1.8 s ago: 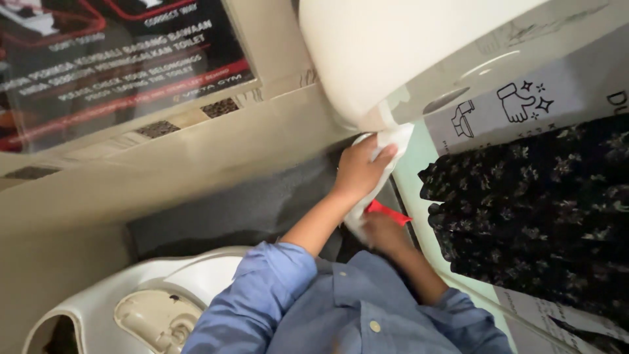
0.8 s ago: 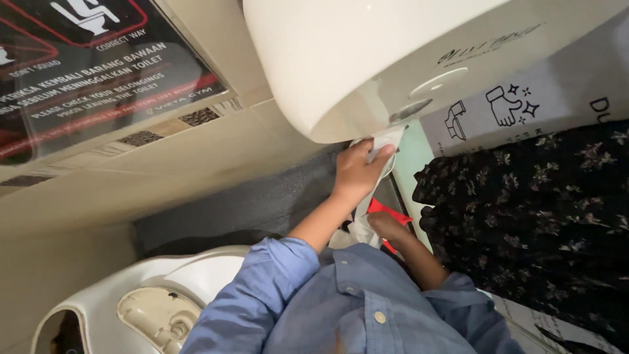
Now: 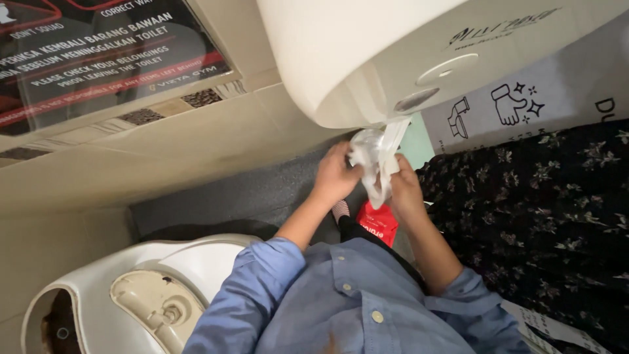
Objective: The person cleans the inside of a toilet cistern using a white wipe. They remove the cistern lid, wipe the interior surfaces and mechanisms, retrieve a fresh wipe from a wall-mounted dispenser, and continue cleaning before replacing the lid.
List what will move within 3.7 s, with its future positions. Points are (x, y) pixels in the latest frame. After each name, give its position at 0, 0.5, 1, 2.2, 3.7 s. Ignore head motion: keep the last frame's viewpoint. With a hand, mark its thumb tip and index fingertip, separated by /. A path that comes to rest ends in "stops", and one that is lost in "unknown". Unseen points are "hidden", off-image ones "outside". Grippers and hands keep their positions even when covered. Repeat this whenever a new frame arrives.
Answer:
white tissue wipe: (376, 162) (386, 177) (385, 172) (337, 173) (175, 316)
left hand: (359, 166)/(352, 149) (381, 161)/(371, 164) (385, 160)/(372, 136) (301, 156)/(337, 154) (187, 303)/(188, 300)
right hand: (386, 163)/(381, 157) (407, 173)/(396, 164) (402, 145)/(393, 140) (330, 153)/(321, 141) (159, 335)/(139, 344)

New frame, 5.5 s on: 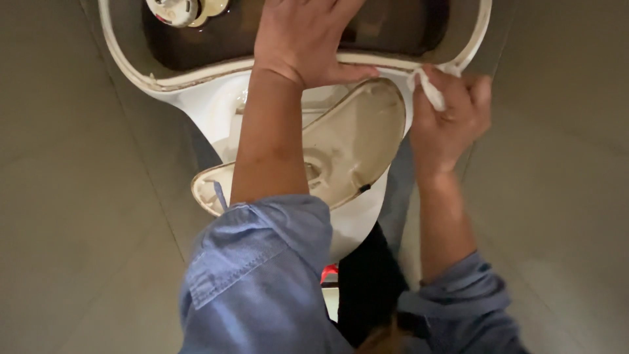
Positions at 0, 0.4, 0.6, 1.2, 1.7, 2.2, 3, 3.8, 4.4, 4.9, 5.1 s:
white tissue wipe: (431, 87) (434, 90) (434, 91) (431, 24) (471, 30) (415, 86) (451, 92) (420, 81) (441, 94) (407, 81) (434, 87)
right hand: (420, 79)/(429, 67) (418, 77)/(431, 78) (426, 79)/(438, 88) (417, 34)/(444, 7) (460, 48)/(475, 26) (392, 82)/(405, 70) (420, 79)/(430, 71) (406, 78)/(416, 69) (421, 85)/(442, 81) (402, 75)/(419, 64) (412, 77)/(431, 66)

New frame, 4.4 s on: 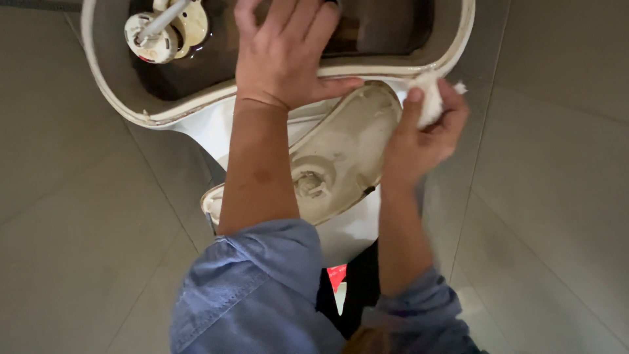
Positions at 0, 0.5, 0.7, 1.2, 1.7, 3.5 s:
white tissue wipe: (430, 97) (393, 89) (422, 92) (389, 88) (432, 88) (265, 91)
left hand: (349, 83)/(325, 16) (349, 82)/(325, 15) (347, 85)/(323, 19) (348, 83)/(325, 22) (346, 83)/(321, 23) (151, 60)/(125, 61)
right hand: (408, 91)/(430, 83) (388, 84)/(402, 72) (398, 84)/(415, 71) (386, 87)/(399, 71) (414, 85)/(427, 68) (286, 97)/(262, 83)

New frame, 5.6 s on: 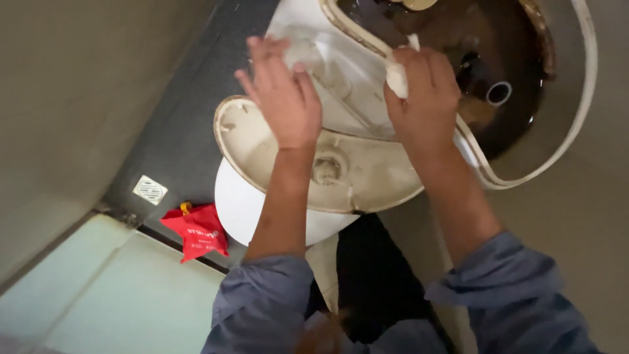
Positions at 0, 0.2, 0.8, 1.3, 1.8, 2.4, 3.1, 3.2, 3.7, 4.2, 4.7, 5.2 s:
white tissue wipe: (398, 75) (324, 28) (321, 7) outside outside (384, 131) (328, 14) outside outside outside outside outside
left hand: (298, 60)/(283, 33) (293, 57)/(281, 28) (286, 83)/(285, 67) (306, 61)/(298, 66) (289, 51)/(285, 53) (379, 52)/(386, 13) (291, 14)/outside (292, 4)/outside outside stops
right hand: (388, 78)/(393, 54) (330, 37)/(328, 9) unknown

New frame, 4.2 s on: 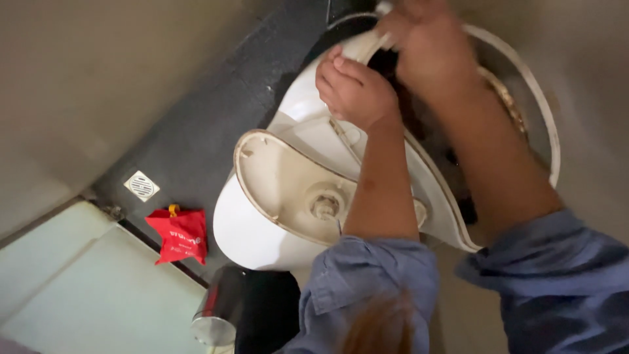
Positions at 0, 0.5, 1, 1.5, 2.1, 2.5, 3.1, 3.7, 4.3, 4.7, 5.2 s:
white tissue wipe: (384, 22) (408, 26) (389, 36) (386, 33) (373, 40) (396, 25) (385, 37) (380, 38) (379, 40) (396, 26) (381, 40)
right hand: (407, 50)/(396, 38) (407, 38)/(395, 27) (403, 37)/(391, 35) (395, 40)/(384, 37) (389, 43)/(380, 37) (404, 43)/(391, 29) (408, 36)/(393, 33) (398, 38)/(386, 35) (400, 41)/(388, 36) (406, 36)/(394, 30) (401, 37)/(390, 35)

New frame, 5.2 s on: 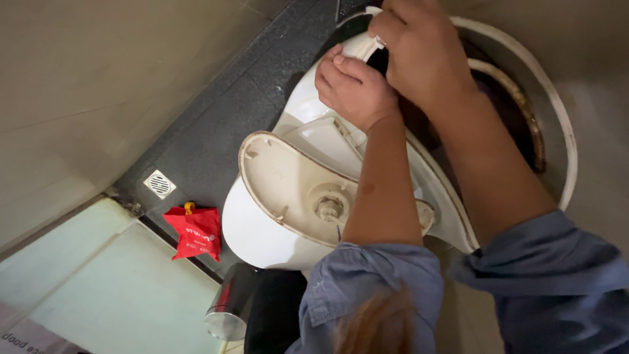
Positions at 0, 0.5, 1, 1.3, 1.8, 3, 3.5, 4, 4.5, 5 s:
white tissue wipe: (377, 37) (390, 28) (373, 35) (400, 23) (465, 18) hidden (425, 43) (423, 41) (433, 114) (441, 175)
right hand: (399, 33)/(387, 32) (402, 36)/(390, 30) (390, 41)/(383, 35) (421, 31)/(408, 25) (466, 22)/(465, 14) (439, 66)/(430, 53) (451, 69)/(433, 53) (446, 75)/(430, 59) (422, 88)/(413, 84) (447, 190)/(435, 174)

